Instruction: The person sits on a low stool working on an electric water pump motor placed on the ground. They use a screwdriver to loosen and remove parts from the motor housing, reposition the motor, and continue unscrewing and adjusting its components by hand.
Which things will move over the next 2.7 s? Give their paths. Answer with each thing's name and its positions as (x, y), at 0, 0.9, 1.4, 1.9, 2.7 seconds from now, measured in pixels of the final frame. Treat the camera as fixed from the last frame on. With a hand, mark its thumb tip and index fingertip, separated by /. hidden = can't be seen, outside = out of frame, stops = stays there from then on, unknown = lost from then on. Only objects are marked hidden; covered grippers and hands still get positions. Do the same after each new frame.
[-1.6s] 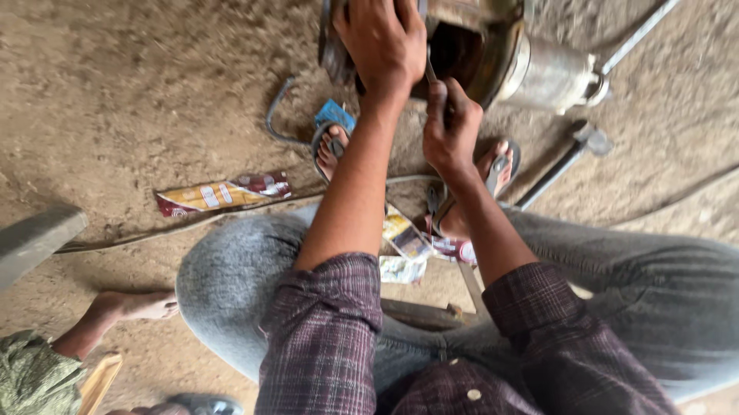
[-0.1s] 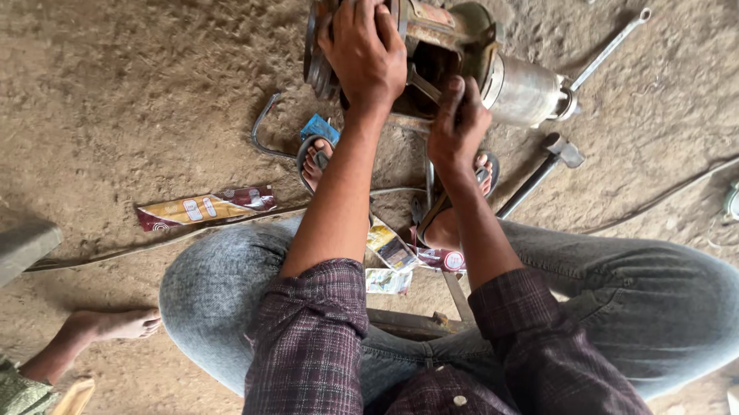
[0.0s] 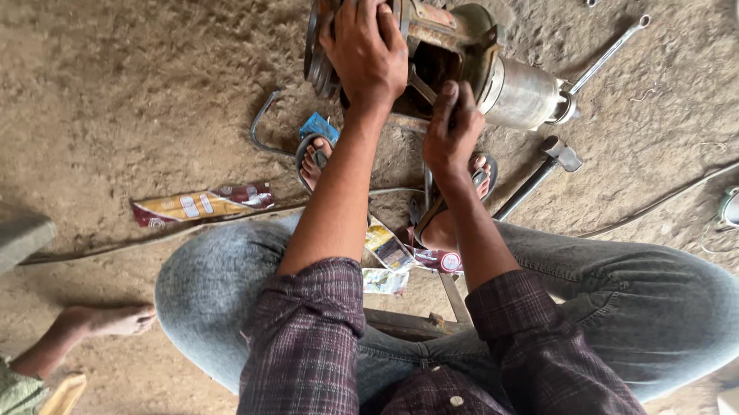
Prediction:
open-ended steel spanner: (427, 92) (440, 66) (447, 53) (416, 96) hidden

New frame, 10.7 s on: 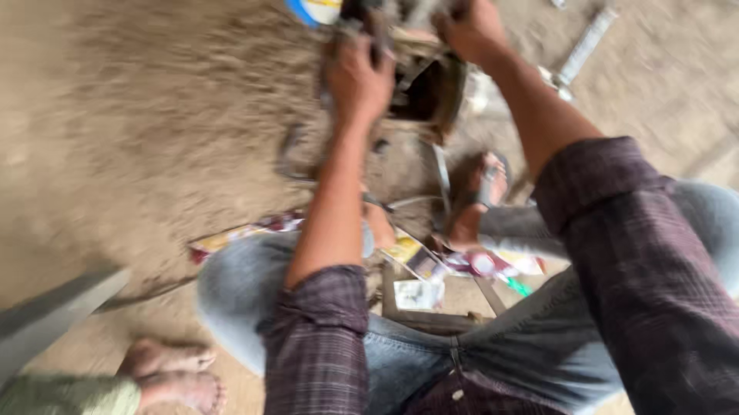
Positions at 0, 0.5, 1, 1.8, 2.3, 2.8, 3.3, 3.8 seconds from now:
electric water pump motor: (436, 78) (433, 76) (443, 71) (440, 102) (435, 119) (442, 153) stops
open-ended steel spanner: hidden hidden outside hidden hidden hidden (478, 99) (450, 104)
left hand: (391, 42)/(370, 26) (379, 91)/(355, 82) (429, 45)/(354, 18) (386, 102)/(325, 65) (385, 170)/(323, 134) (399, 214)/(338, 180) (349, 130)/(310, 129) (384, 133)/(355, 133)
right hand: (417, 7)/(440, 15) outside outside (617, 63)/(618, 72) unknown

